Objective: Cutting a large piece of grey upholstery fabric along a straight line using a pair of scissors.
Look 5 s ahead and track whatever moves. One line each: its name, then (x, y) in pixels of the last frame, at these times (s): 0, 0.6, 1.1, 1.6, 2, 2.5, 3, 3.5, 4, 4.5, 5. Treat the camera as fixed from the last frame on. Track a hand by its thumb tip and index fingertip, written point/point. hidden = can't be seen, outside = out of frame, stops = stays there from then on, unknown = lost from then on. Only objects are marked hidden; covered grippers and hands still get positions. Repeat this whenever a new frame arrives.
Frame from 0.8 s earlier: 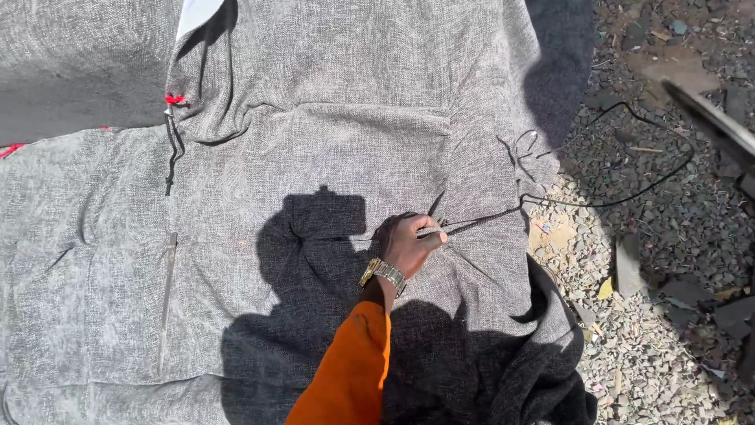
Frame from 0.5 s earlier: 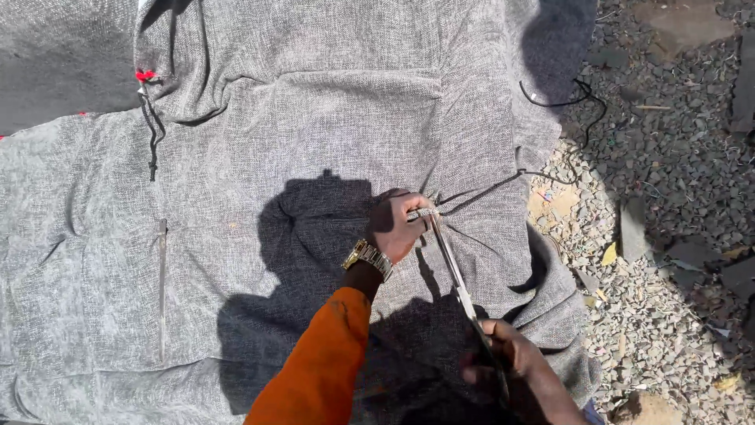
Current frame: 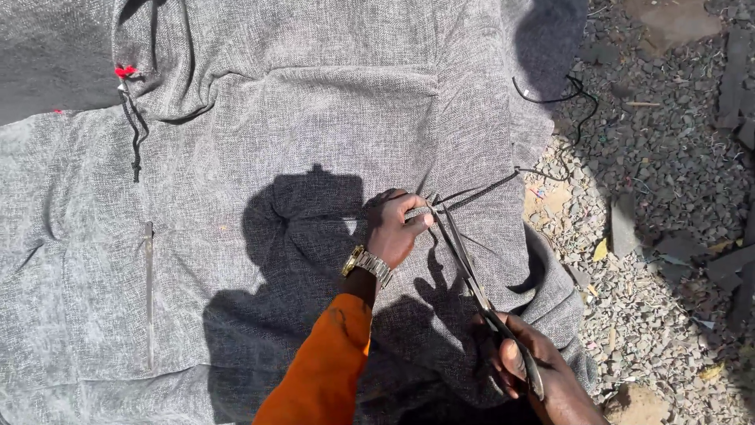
large metal tailor's scissors: (481, 297) (481, 287) (477, 271) (462, 237) (497, 128) (480, 151) (525, 110) (463, 149) (461, 149) (492, 268) (473, 275)
long black cord: (517, 171) (517, 169) (513, 172) (514, 175) (499, 175) (514, 147) (503, 179) (524, 158) stops
left hand: (429, 219)/(432, 210) (422, 216)/(424, 206) (417, 212)/(409, 200) (427, 229)/(415, 210) (420, 234)/(425, 234) (435, 204)/(424, 200) (438, 190)/(436, 184) (435, 199)/(419, 184) (417, 191)/(411, 192) (430, 200)/(431, 194) (438, 201)/(430, 196)
right hand: (506, 345)/(468, 322) (488, 312)/(479, 316) (485, 322)/(488, 279) (483, 253)/(488, 239) (487, 168)/(494, 160) (495, 170)/(498, 155) (513, 158)/(529, 125) (471, 196)/(485, 164) (450, 203)/(478, 165) (514, 309)/(475, 291) (495, 320)/(462, 307)

